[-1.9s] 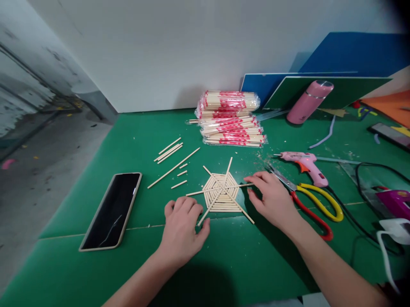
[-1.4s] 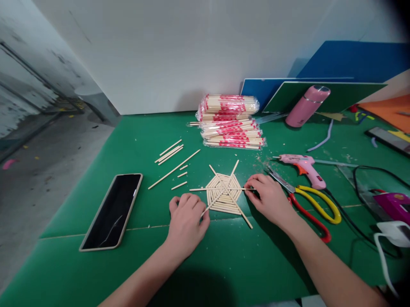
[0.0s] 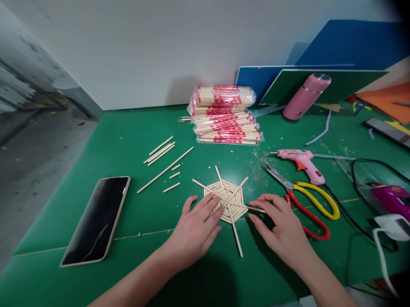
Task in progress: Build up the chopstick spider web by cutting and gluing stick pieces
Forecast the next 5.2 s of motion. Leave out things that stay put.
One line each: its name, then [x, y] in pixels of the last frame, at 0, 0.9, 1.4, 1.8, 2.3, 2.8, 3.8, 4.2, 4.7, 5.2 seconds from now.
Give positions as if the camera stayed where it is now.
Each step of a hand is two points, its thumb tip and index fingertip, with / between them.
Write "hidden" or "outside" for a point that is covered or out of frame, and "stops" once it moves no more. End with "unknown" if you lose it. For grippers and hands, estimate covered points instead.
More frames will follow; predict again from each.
chopstick spider web: [225, 202] [223, 195] [225, 194] [224, 193] [223, 193] [220, 191] stops
short wooden stick piece: [171, 188] [172, 189] [225, 221] [228, 215] [220, 215] [223, 212] [228, 209] [229, 210] [233, 210] [232, 211]
left hand: [219, 226]/[226, 212] [168, 192]/[171, 193] [218, 222]/[220, 226] [223, 215]/[222, 219] [212, 219]/[208, 227] [215, 222]/[212, 229] [223, 213]/[223, 215] [222, 212]/[222, 215] [227, 213]/[226, 216] [225, 214]/[226, 216]
right hand: [255, 216]/[252, 205] [258, 200]/[255, 191] [254, 206]/[248, 199] [246, 212]/[239, 204] [232, 219]/[228, 220] [233, 213]/[230, 215] [239, 212]/[239, 212] [240, 214]/[239, 212] [254, 214]/[251, 211] [287, 203]/[288, 195]

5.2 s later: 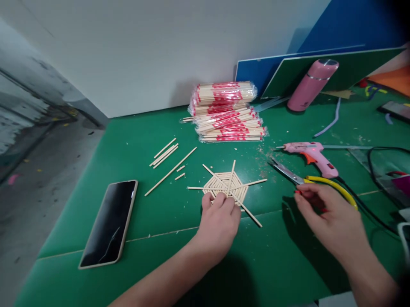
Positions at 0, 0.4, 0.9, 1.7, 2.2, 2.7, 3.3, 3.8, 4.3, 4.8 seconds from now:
short wooden stick piece: [239, 209] [239, 210] [238, 210] [241, 211] [230, 208] [220, 194] [227, 185] [227, 184] [247, 214] [245, 224]
scissors with red and yellow handles: [309, 187] [308, 190] [309, 189] [310, 190] [314, 186] [286, 197] [259, 198] [257, 198] [292, 196] [285, 213]
left hand: [233, 213]/[234, 215] [233, 213]/[233, 215] [231, 213]/[230, 217] [234, 213]/[233, 217] [228, 208]/[227, 214] [218, 200]/[224, 194] [236, 196]/[234, 187] [236, 195]/[235, 188] [245, 213]/[254, 223] [251, 225]/[257, 226]
right hand: [297, 198]/[298, 190] [320, 193]/[322, 184] [315, 188]/[317, 181] [319, 191]/[319, 186] [329, 190]/[328, 181] [276, 208]/[276, 189] [254, 210]/[264, 189] [253, 210]/[262, 189] [269, 202]/[270, 188] [272, 203]/[261, 199]

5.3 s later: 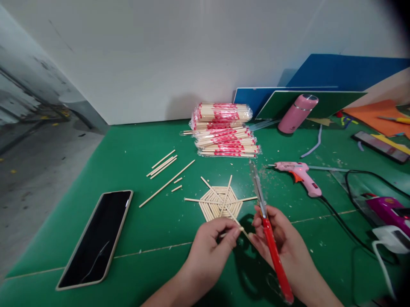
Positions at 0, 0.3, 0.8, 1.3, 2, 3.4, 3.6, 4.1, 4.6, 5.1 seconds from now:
short wooden stick piece: [233, 232] [224, 214] [223, 216] [223, 218] [224, 224] [226, 227] [226, 230] stops
scissors with red and yellow handles: [268, 230] [265, 232] [259, 245] [257, 243] [260, 251] [260, 252] stops
left hand: [242, 231]/[244, 240] [228, 211]/[227, 217] [227, 217]/[227, 218] [227, 220]/[226, 220] [228, 227]/[230, 228] [234, 232]/[231, 233] [231, 235]/[233, 239] [230, 237]/[232, 239] [228, 234]/[231, 238] [229, 235]/[235, 238]
right hand: [252, 234]/[257, 211] [261, 252]/[263, 222] [258, 268]/[258, 226] [256, 271]/[254, 230] [255, 271]/[258, 251] [254, 265]/[260, 253] [254, 271]/[260, 248] [256, 268]/[262, 257] [257, 263]/[261, 253] [252, 273]/[259, 251]

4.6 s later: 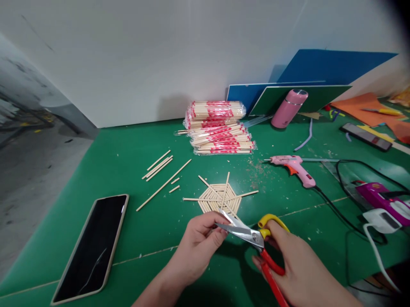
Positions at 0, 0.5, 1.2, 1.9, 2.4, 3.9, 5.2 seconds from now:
short wooden stick piece: [225, 226] [228, 226] [228, 227] [227, 225] [229, 226] [230, 226] [232, 243]
scissors with red and yellow handles: [261, 245] [260, 247] [260, 248] [261, 243] [263, 243] [260, 245] [261, 257]
left hand: [229, 229]/[232, 233] [230, 230]/[237, 233] [230, 228]/[234, 235] [230, 229]/[234, 231] [232, 228]/[237, 231] [232, 229]/[237, 243] [249, 246]/[253, 255]
right hand: [258, 255]/[262, 245] [254, 265]/[260, 243] [265, 263]/[259, 245] [258, 260]/[261, 234] [259, 263]/[264, 238] [253, 261]/[260, 242] [263, 273]/[261, 259]

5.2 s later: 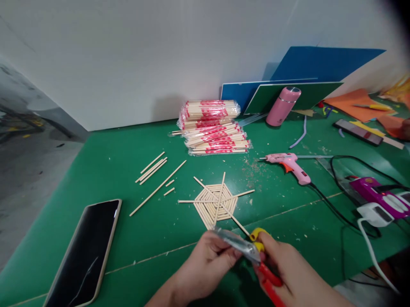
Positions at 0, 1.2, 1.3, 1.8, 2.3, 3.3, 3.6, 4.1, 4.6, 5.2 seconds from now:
short wooden stick piece: [227, 246] [225, 264] [224, 266] [219, 237] [229, 224] [221, 223] [221, 222] [223, 221] [227, 220] [227, 220]
scissors with red and yellow handles: [258, 258] [288, 197] stops
left hand: [244, 249]/[249, 258] [233, 262]/[234, 278] [232, 264]/[230, 283] [212, 240]/[217, 242] [223, 226]/[227, 228] [217, 227]/[220, 229] [217, 227]/[219, 230] [216, 226]/[221, 229] [219, 223]/[220, 230] [219, 227]/[224, 230]
right hand: [260, 274]/[258, 260] [240, 273]/[232, 262] [238, 274]/[230, 268] [246, 228]/[245, 226] [241, 222]/[239, 223] [230, 224]/[229, 228] [230, 222]/[228, 225] [231, 221]/[229, 224] [240, 223]/[237, 224] [240, 220]/[240, 227]

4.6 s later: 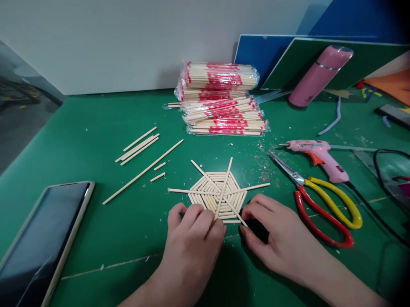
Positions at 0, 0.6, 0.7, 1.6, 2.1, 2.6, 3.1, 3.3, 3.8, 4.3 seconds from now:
left hand: [220, 225]/[221, 234] [219, 231]/[226, 235] [219, 230]/[225, 234] [215, 228]/[223, 229] [212, 230]/[220, 236] [215, 233]/[223, 237] [214, 233]/[223, 237] [215, 232]/[225, 237] [223, 227]/[222, 233] [221, 228]/[222, 230]
right hand: [249, 228]/[245, 228] [249, 224]/[249, 233] [248, 224]/[248, 233] [247, 223]/[249, 234] [247, 223]/[249, 231] [240, 224]/[234, 228] [240, 221]/[236, 227] [240, 222]/[236, 227] [240, 222]/[236, 227] [251, 229]/[256, 234]

